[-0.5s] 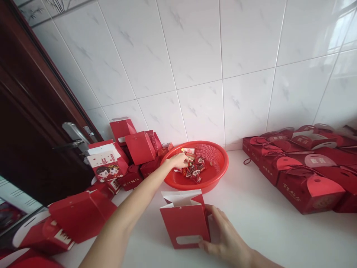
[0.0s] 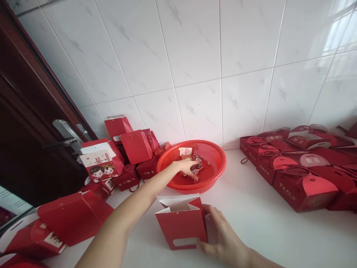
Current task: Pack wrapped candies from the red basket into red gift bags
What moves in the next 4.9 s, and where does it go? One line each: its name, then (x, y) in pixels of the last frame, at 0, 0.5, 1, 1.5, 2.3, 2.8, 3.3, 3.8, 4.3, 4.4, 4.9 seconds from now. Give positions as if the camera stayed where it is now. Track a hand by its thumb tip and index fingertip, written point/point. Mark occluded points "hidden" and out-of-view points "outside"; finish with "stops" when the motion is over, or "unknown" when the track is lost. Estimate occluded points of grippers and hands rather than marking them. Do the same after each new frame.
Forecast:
small dark wrapped candy: hidden hidden hidden hidden hidden hidden hidden (187, 148) (196, 153) (198, 154) (205, 153)
left hand: (198, 181)/(199, 164) (194, 178)/(194, 170) (192, 164)/(192, 163) (195, 164)/(190, 166) (196, 163)/(195, 160) (197, 152)/(194, 156) (195, 153)/(196, 152) (192, 149)/(193, 145) (201, 159)/(202, 147) (202, 157)/(203, 148) (197, 153)/(197, 150)
right hand: (201, 246)/(197, 211) (201, 245)/(197, 210) (201, 245)/(197, 210) (201, 246)/(198, 211) (214, 190)/(209, 186) (202, 151)/(203, 146) (198, 151)/(201, 152) (197, 157)/(199, 158) (197, 152)/(202, 155) (197, 151)/(204, 154) (202, 146)/(206, 149)

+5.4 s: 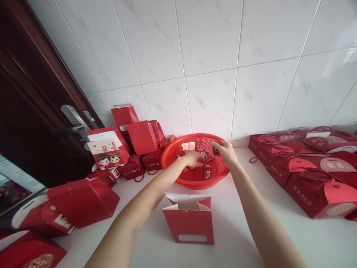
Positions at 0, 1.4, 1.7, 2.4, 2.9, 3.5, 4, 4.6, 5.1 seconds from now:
red and gold snack packet: hidden hidden hidden hidden hidden (218, 137) (221, 134) (220, 135) (206, 146)
small dark wrapped candy: (215, 150) (216, 148) (219, 147) (218, 147) (217, 147) (228, 140) (230, 137) (230, 137) (218, 147)
right hand: (209, 141)/(214, 148) (214, 141)/(214, 142) (217, 143)/(217, 142) (215, 143)/(216, 142) (212, 141)/(213, 142) (219, 131)/(220, 135) (223, 127)/(224, 130) (222, 127)/(223, 131) (211, 135)/(215, 142)

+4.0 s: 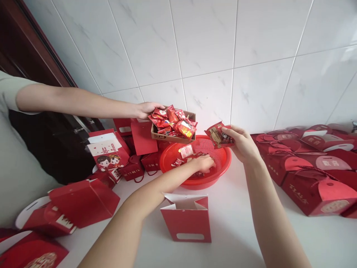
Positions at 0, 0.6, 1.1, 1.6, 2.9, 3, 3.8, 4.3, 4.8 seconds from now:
open red gift bag with window: (187, 220) (187, 220) (187, 220) (187, 220) (187, 203) (187, 205) (187, 204) (187, 205) (191, 205)
red and gold snack packet: (218, 135) (216, 136) (203, 146) (191, 152) (189, 170) (185, 174) (176, 168) (177, 165) (199, 142)
small dark wrapped candy: (226, 137) (226, 137) (213, 147) hidden hidden hidden hidden hidden hidden
right hand: (220, 127)/(220, 131) (219, 128)/(219, 132) (207, 136)/(211, 143) (192, 146)/(193, 151) (191, 169)/(193, 172) (186, 174)/(189, 178) (176, 172)/(175, 173) (176, 173)/(175, 174) (205, 141)/(200, 128)

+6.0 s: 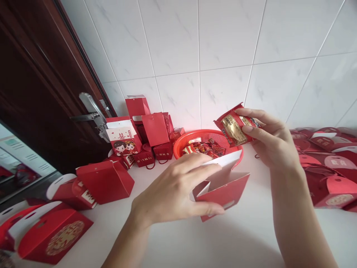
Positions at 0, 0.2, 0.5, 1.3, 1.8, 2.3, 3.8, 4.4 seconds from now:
open red gift bag with window: (222, 186) (219, 188) (220, 185) (215, 183) stops
red and gold snack packet: (234, 126) (234, 126) (236, 126) (226, 140) (212, 153) (211, 155) (221, 141) (216, 143)
left hand: (226, 203)/(224, 171) (220, 178)/(222, 175) (217, 190)/(224, 179) (215, 153)/(212, 150) (205, 144)/(204, 144) (206, 147)/(204, 144) (206, 146)/(204, 151) (203, 141)/(200, 148)
right hand: (242, 125)/(238, 113) (242, 126)/(238, 109) (244, 130)/(244, 99) (230, 143)/(232, 135) (216, 141)/(216, 140) (214, 139)/(215, 146) (226, 123)/(229, 130) (225, 126)/(229, 131)

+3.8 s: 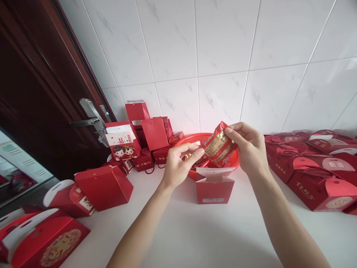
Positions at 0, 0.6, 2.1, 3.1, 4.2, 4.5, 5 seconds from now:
red and gold snack packet: (219, 146) (215, 148) (205, 147) (208, 152) (211, 135) stops
left hand: (205, 150)/(203, 156) (201, 146)/(199, 152) (195, 142)/(193, 145) (196, 142)/(198, 150) (204, 149)/(199, 159) (204, 149)/(197, 159) (204, 150)/(203, 159)
right hand: (224, 128)/(227, 135) (222, 131)/(227, 136) (216, 140)/(221, 139) (216, 134)/(223, 140) (224, 133)/(228, 142) (223, 134)/(226, 144) (223, 139)/(228, 147)

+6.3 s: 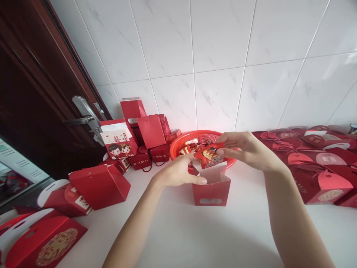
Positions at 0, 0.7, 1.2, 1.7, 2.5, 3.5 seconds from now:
open red gift bag with window: (211, 186) (213, 191) (217, 185) (216, 163) (222, 185) (209, 193)
red and gold snack packet: (209, 156) (211, 175) hidden hidden (223, 172) (202, 167)
left hand: (208, 182)/(206, 169) (211, 191)/(216, 167) (213, 196)/(229, 169) (207, 177)/(213, 147) (216, 198)/(218, 156) (206, 183)/(215, 161)
right hand: (215, 151)/(213, 151) (217, 172)/(215, 175) unknown

